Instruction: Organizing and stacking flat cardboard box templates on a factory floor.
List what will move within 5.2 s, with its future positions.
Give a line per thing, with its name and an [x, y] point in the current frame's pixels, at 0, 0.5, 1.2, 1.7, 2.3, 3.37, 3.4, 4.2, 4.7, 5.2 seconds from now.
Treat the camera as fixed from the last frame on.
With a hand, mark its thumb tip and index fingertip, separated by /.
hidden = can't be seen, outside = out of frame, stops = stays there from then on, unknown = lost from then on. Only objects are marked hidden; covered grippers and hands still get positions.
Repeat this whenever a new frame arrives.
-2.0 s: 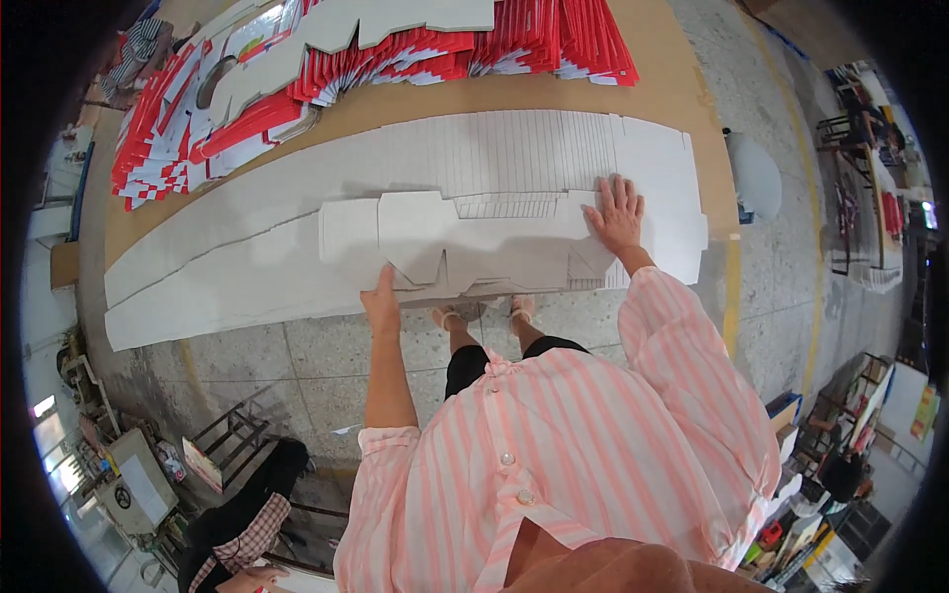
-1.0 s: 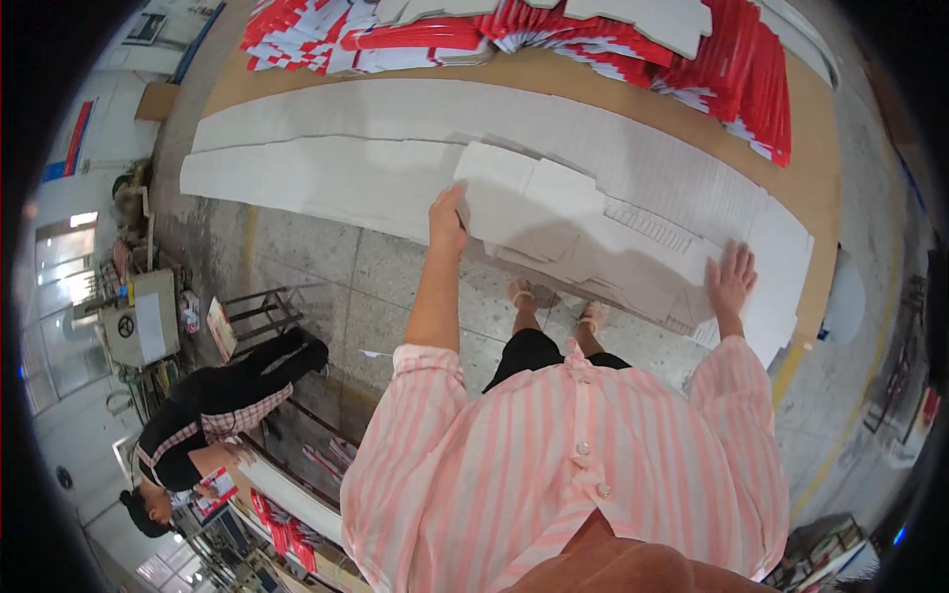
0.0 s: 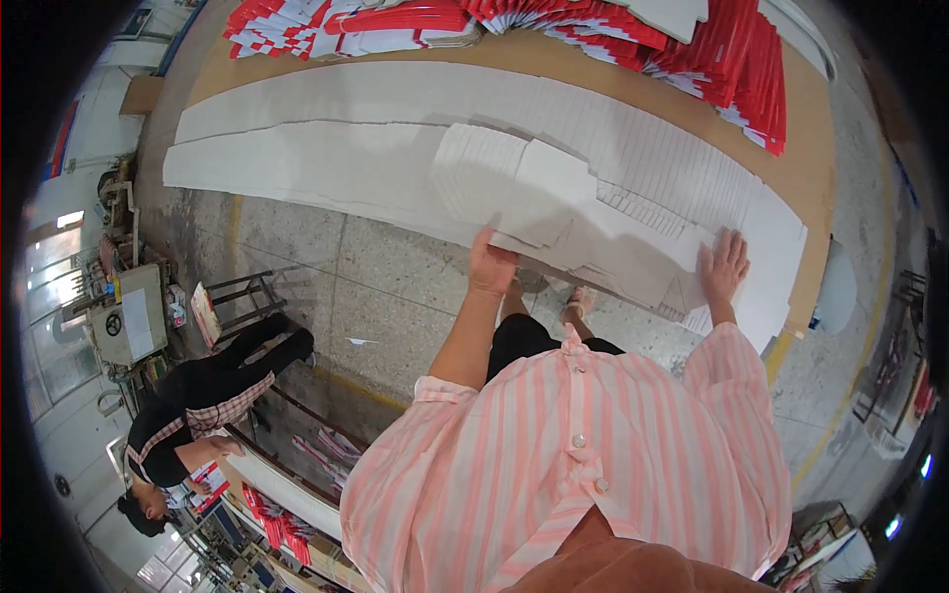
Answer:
fanned stack of white cardboard box templates: [564, 215] [584, 224] [587, 224] [586, 225] [582, 227] [589, 226] [589, 226] [590, 228] [585, 223] [583, 220]
left hand: [473, 227]/[497, 214] [520, 223]/[521, 222] [525, 226]/[523, 221] [531, 228]/[534, 229] [526, 228]/[530, 227] [526, 223]/[525, 221] [526, 222]/[524, 220] [534, 226]/[538, 235] [509, 240]/[512, 253] [522, 197]/[517, 191]

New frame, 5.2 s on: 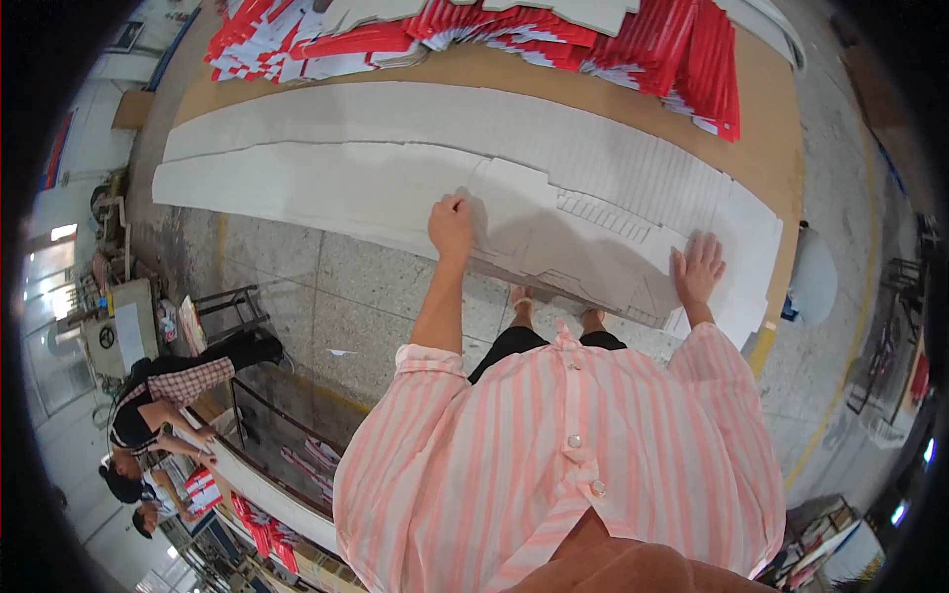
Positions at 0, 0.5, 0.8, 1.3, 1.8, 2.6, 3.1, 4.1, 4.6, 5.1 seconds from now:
fanned stack of white cardboard box templates: [526, 222] [536, 232] [534, 232] [554, 227] [593, 251] [602, 255] [555, 243] [547, 237] [521, 216] [532, 219]
left hand: [465, 204]/[462, 199] [472, 200]/[466, 204] [469, 199]/[460, 205] [496, 210]/[503, 197] [675, 158]/[687, 149] [732, 165]/[735, 164] [661, 127]/[664, 118] [654, 122]/[663, 118] [587, 95]/[593, 95] [582, 98]/[593, 95]
right hand: [678, 255]/[703, 234] [676, 254]/[701, 236] [675, 253]/[701, 235] [676, 252]/[702, 237] [716, 351]/[716, 359] [690, 319]/[666, 308] [621, 347]/[600, 329] [663, 329]/[662, 291] [596, 309]/[591, 267] [618, 313]/[615, 275]

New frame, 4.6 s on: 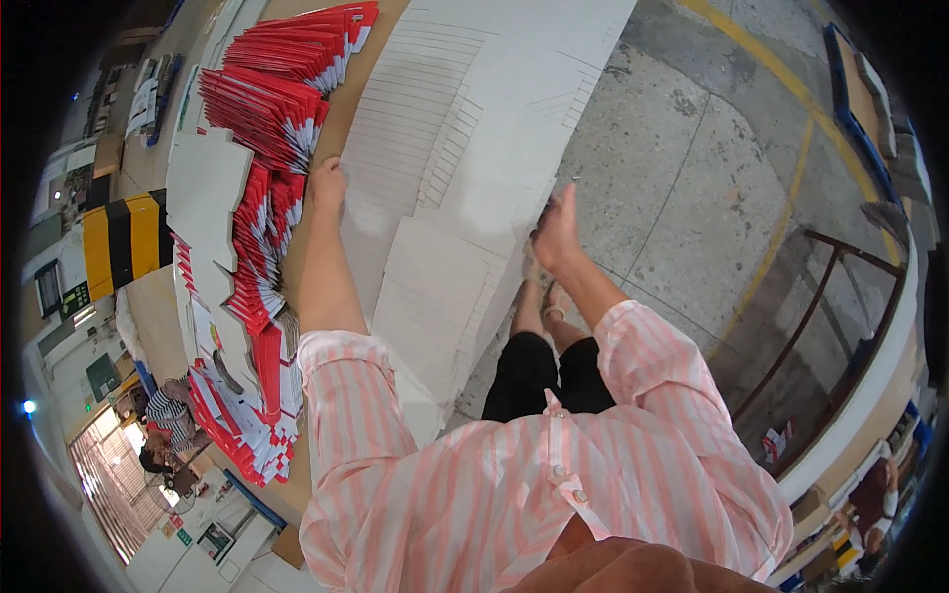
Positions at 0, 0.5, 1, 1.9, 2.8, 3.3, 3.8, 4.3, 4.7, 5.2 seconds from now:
fanned stack of white cardboard box templates: [457, 249] [463, 236] [457, 257] [457, 263] [442, 299] [445, 289] [424, 323] [431, 326] [439, 319] [407, 386]
left hand: [336, 165]/[339, 157] [340, 169]/[339, 157] [327, 222]/[330, 212] [382, 256]/[385, 244] [376, 327]/[384, 320] [380, 329]/[387, 322] [368, 368]/[374, 366] [374, 375]/[379, 371] [377, 366]/[382, 355] [365, 421]/[370, 414]
right hand: [571, 182]/[526, 176] [581, 155]/[538, 149] [576, 279]/[552, 276] [544, 245]/[537, 235] [537, 332]/[520, 322] [501, 302]/[491, 285] [517, 342]/[511, 331] [472, 355]/[463, 330] [470, 352]/[464, 329] [469, 429]/[475, 414]

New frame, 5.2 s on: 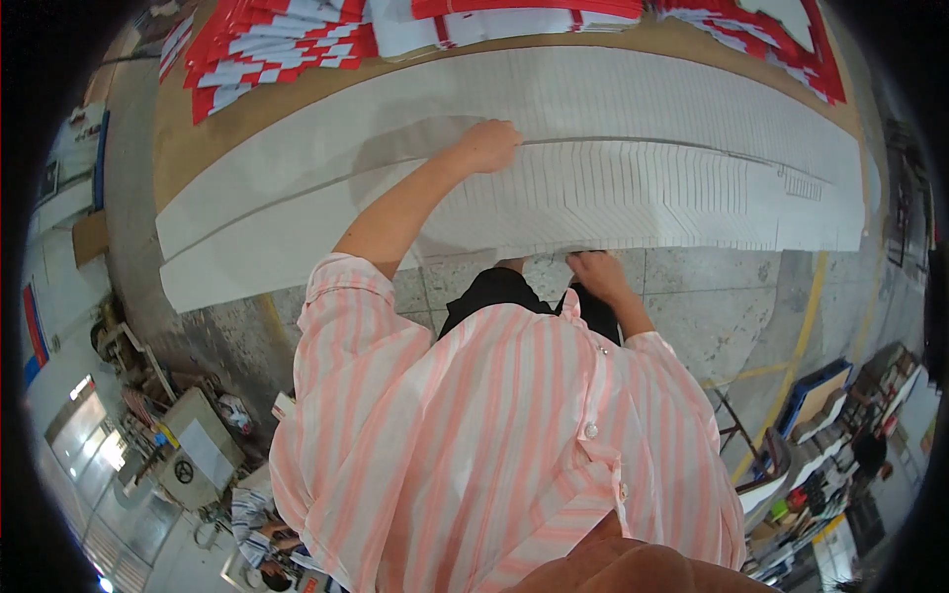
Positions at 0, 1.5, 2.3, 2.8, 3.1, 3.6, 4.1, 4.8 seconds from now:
fanned stack of white cardboard box templates: [660, 196] [541, 196] [511, 203] [542, 198] [546, 202] [638, 191] [667, 195] [641, 196]
left hand: [507, 146]/[512, 149] [367, 173]/[381, 165] [357, 178]/[362, 168] [381, 226]/[382, 218] [374, 242]/[405, 229] [501, 237]/[503, 221] [505, 227]/[505, 219] [511, 227]/[499, 219]
right hand: [573, 273]/[578, 265] [452, 304]/[457, 293] [416, 304]/[419, 283] [452, 311]/[455, 292] [486, 307]/[484, 285] [671, 269]/[659, 255] [731, 183]/[750, 166] [735, 182]/[753, 165]

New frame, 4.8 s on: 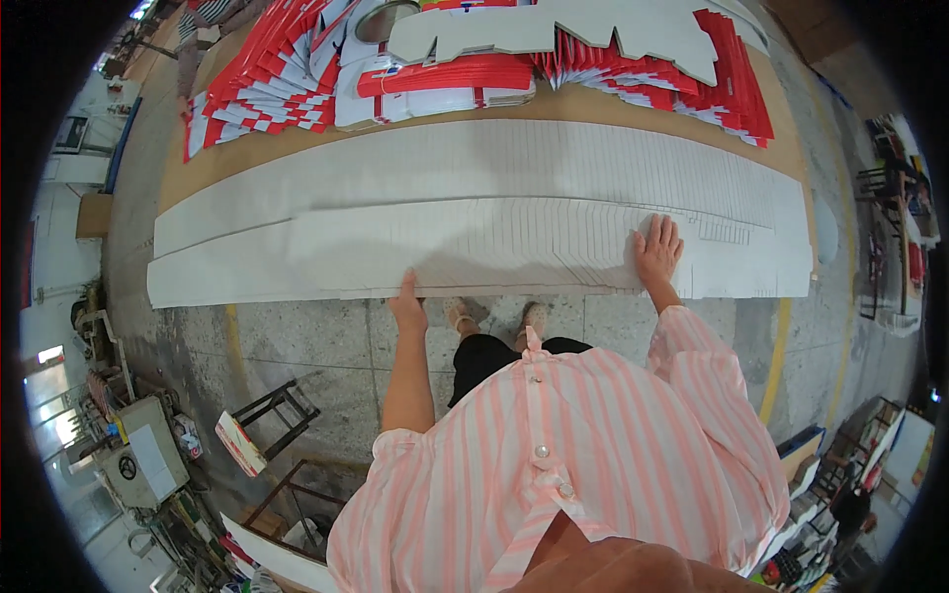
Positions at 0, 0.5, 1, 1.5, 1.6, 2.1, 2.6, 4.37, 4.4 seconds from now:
fanned stack of white cardboard box templates: [522, 246] [517, 246] [520, 243] [491, 245] [498, 240] [459, 240] [473, 242] [495, 244] [495, 244]
left hand: [410, 273]/[404, 267] [408, 271]/[414, 266] [412, 272]/[401, 265] [412, 277]/[426, 281] [417, 298]/[429, 312] [355, 260]/[351, 259] [355, 255]/[358, 257] [384, 248]/[384, 248] [383, 248]/[383, 248]

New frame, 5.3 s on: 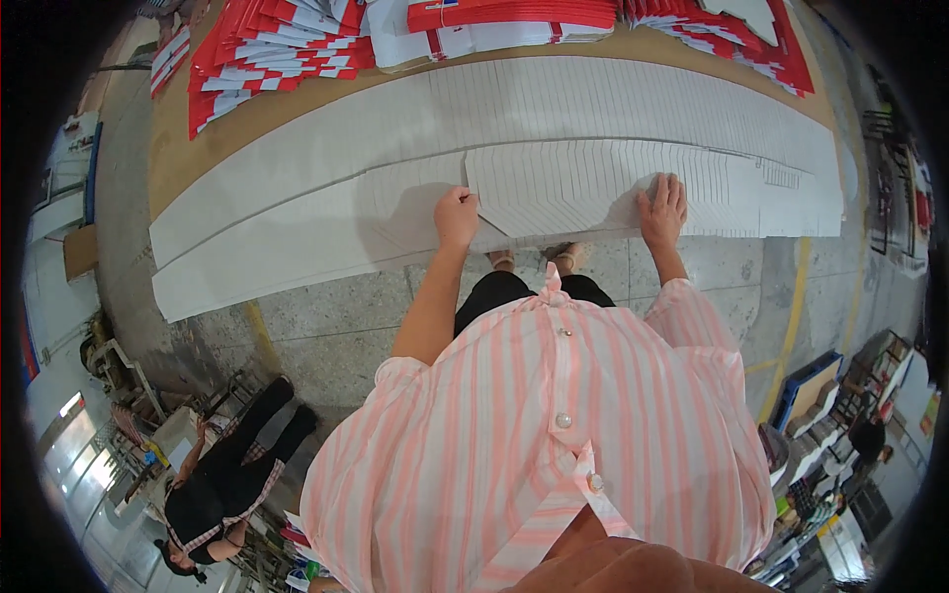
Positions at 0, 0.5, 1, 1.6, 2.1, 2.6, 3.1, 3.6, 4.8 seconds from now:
fanned stack of white cardboard box templates: [593, 185] [605, 186] [605, 186] [645, 187] [647, 186] [680, 186] [679, 183] [680, 184] [692, 182]
left hand: [474, 198]/[470, 195] [484, 187]/[474, 179] [564, 201]/[563, 198] [561, 194]/[558, 198] [555, 192]/[554, 197] [643, 143]/[645, 142] stops

